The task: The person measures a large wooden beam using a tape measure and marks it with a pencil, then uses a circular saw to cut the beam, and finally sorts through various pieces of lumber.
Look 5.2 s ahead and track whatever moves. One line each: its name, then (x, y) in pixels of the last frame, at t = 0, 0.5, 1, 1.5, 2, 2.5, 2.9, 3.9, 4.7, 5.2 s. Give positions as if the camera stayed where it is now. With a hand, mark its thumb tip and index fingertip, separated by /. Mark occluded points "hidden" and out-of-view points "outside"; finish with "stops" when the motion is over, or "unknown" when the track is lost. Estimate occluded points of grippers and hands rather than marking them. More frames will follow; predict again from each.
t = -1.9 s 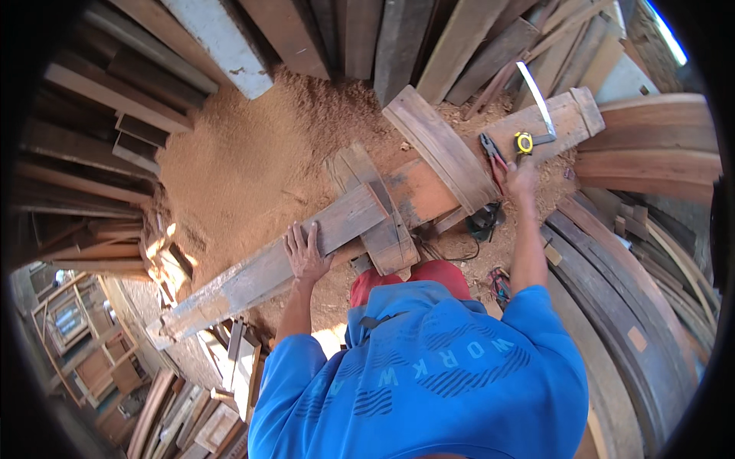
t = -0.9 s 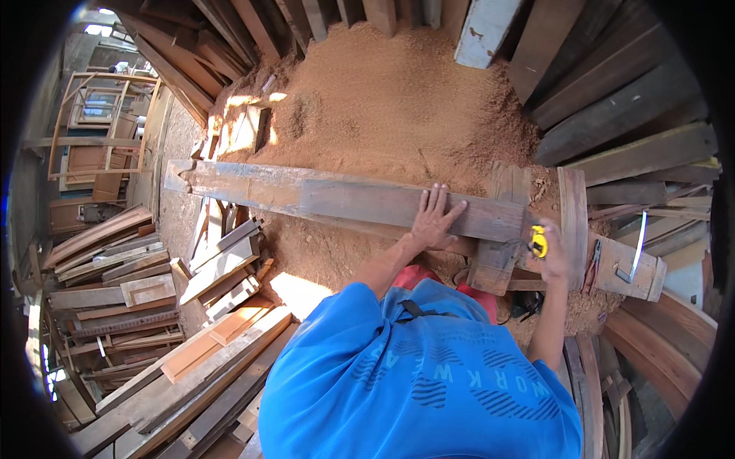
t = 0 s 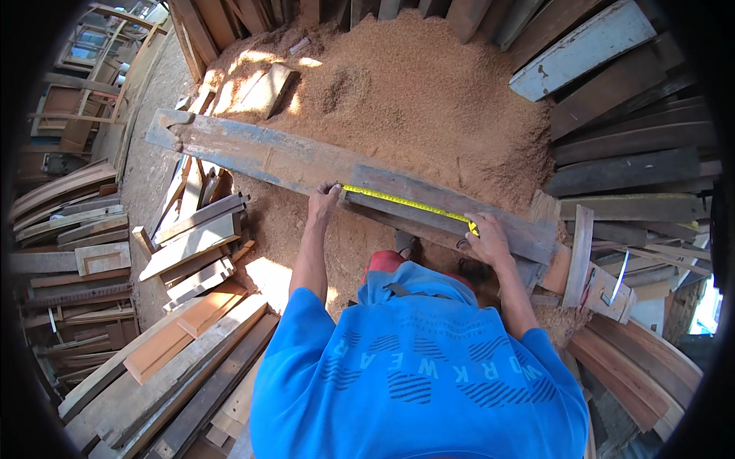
yellow tape measure: (473, 228) (476, 227) (474, 224) (483, 231) (484, 230) (484, 231) (484, 231) (501, 239) (525, 248) (548, 255)
left hand: (339, 186)/(338, 186) (350, 188)/(349, 187) (347, 187)/(346, 185) (364, 204)/(359, 191) (355, 190)/(353, 182) (355, 191)/(353, 185) (352, 190)/(350, 183) (421, 245)/(426, 214) (414, 229)/(416, 203) (403, 222)/(401, 200)
right hand: (469, 237)/(468, 215) (472, 235)/(472, 214) (469, 232)/(469, 213) (481, 238)/(480, 223) (481, 237)/(481, 222) (481, 238)/(480, 223) (481, 237)/(480, 222) (498, 245)/(496, 231) (521, 255)/(522, 238) (544, 260)/(547, 250)

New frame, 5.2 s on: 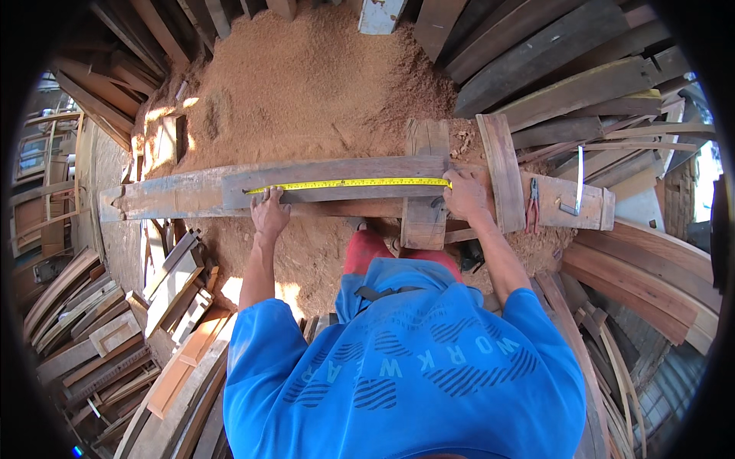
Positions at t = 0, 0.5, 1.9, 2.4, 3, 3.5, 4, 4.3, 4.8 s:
yellow tape measure: (450, 184) (446, 178) (443, 179) (441, 179) (479, 181) (496, 185) (438, 179) stops
left hand: (288, 208)/(279, 190) (288, 208)/(279, 189) (397, 189)/(390, 189) (404, 185)/(392, 187) (403, 185)/(387, 181) (402, 185)/(387, 184) (403, 185)/(388, 185) (404, 183)/(394, 179) (407, 177)/(406, 171)
right hand: (448, 191)/(449, 178) (443, 180)/(447, 174) (444, 184)/(443, 168) (444, 183)/(444, 171) (474, 180)/(476, 178) (493, 185)/(494, 182) (442, 181)/(442, 177) (437, 174)/(440, 175) (442, 179)/(443, 174)

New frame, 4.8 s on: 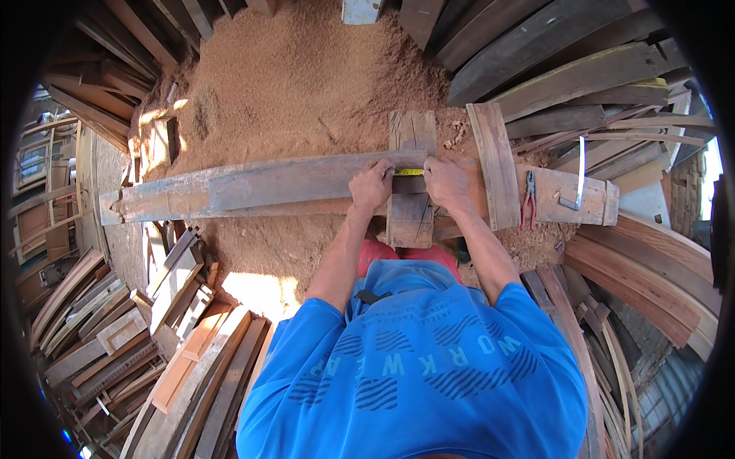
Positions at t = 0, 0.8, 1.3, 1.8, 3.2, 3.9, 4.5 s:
yellow tape measure: (428, 172) (462, 173) (465, 174) (464, 174) (450, 205) (408, 172) (456, 170)
left hand: (392, 172)/(390, 166) (407, 172)/(410, 168) (409, 172)/(412, 169) (410, 172)/(413, 169) (301, 190)/(296, 185) (311, 188)/(307, 193) (306, 187)/(302, 191)
right hand: (429, 174)/(431, 169) (459, 174)/(461, 171) (462, 175)/(464, 173) (461, 174)/(462, 172) (448, 212)/(445, 203) (406, 177)/(407, 167) (448, 176)/(448, 163)

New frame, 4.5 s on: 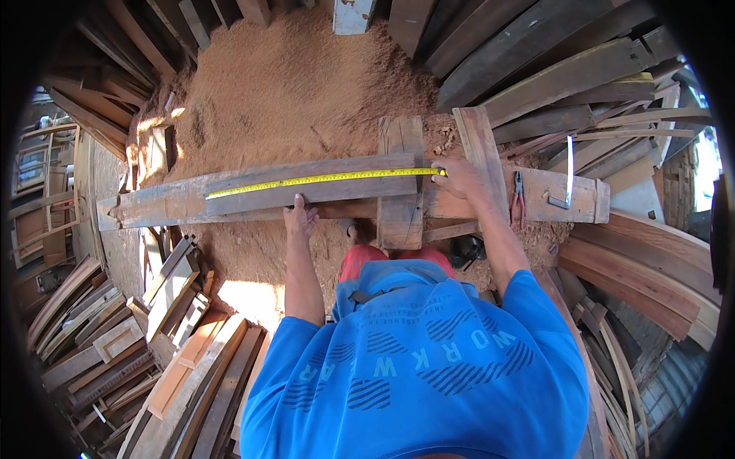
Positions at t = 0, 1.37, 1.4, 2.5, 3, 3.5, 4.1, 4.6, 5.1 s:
yellow tape measure: (442, 172) (531, 194) (531, 190) hidden hidden hidden hidden hidden hidden
short dark brown plank: (310, 184) (313, 187) (313, 187) (320, 244) (295, 271) (278, 312) stops
left hand: (299, 193)/(295, 198) (300, 196)/(302, 199) (302, 192)/(303, 196) (285, 270)/(288, 271) (256, 305)/(262, 300) (292, 354)/(299, 361) (298, 311)/(302, 311) (329, 306)/(336, 302) (278, 321)/(285, 320)
right hand: (436, 178)/(436, 166) (506, 171)/(518, 169) (495, 170)/(504, 167) (370, 214)/(375, 224) (297, 273)/(307, 264) (297, 307)/(296, 294) (290, 227)/(295, 225) (248, 229)/(254, 225) (238, 254)/(243, 250)

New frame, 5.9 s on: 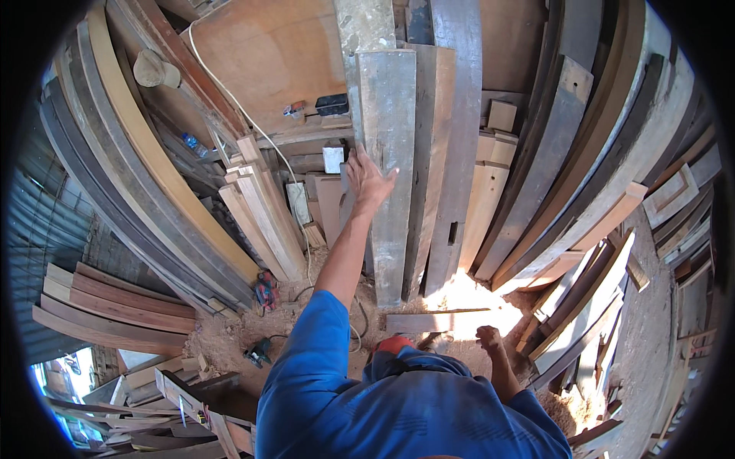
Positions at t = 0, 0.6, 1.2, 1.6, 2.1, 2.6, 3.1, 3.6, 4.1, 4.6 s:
thick grey paint-speckled beam: (389, 166) (372, 158) (384, 164) (377, 162) (394, 148) (428, 165) (411, 164) (394, 189) (306, 180) (288, 173)
left hand: (393, 173)/(355, 145) (403, 152)/(349, 134) (410, 150)/(359, 127) (409, 150)/(354, 129) (413, 153)/(364, 129) (402, 193)/(371, 161) (365, 196)/(353, 177) (338, 222)/(338, 198) (273, 212)/(277, 191) (266, 201)/(270, 181)
right hand: (475, 332)/(474, 332) (481, 352)/(484, 354) (433, 266)/(434, 266) (424, 302)/(427, 304) (413, 159)/(423, 151) (411, 135)/(424, 139) (403, 155)/(408, 156) (383, 193)/(400, 178) (281, 148)/(311, 129) (277, 155)/(301, 132)

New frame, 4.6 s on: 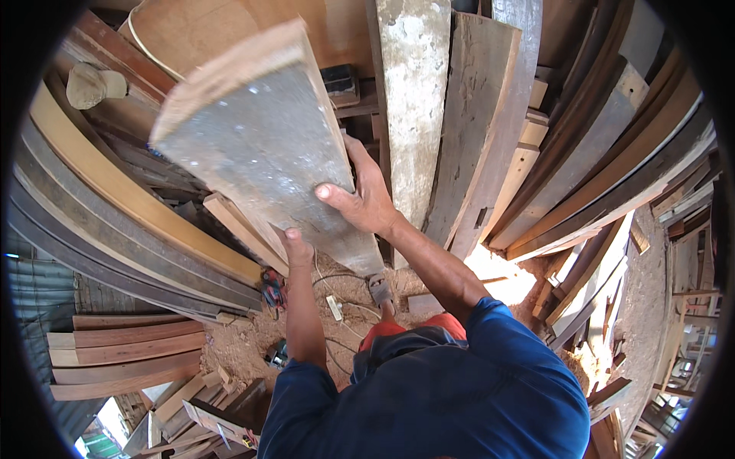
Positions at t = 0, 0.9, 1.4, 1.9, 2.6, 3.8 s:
thick grey paint-speckled beam: (301, 184) (346, 119) (342, 117) (341, 123) (353, 163) (353, 163)
cracked brown wooden beam: (472, 135) (471, 128) (476, 119) (474, 132) (513, 167) (427, 195)
left hand: (285, 234)/(277, 195) (326, 133)/(321, 130) (329, 128)/(324, 126) (331, 124)/(324, 124) (365, 254)/(353, 248) (397, 272)/(387, 208)
right hand: (311, 195)/(327, 138) (473, 84)/(519, 81) (478, 83)/(521, 80) (479, 84)/(521, 83) (524, 141)/(553, 124) (418, 280)/(468, 178)

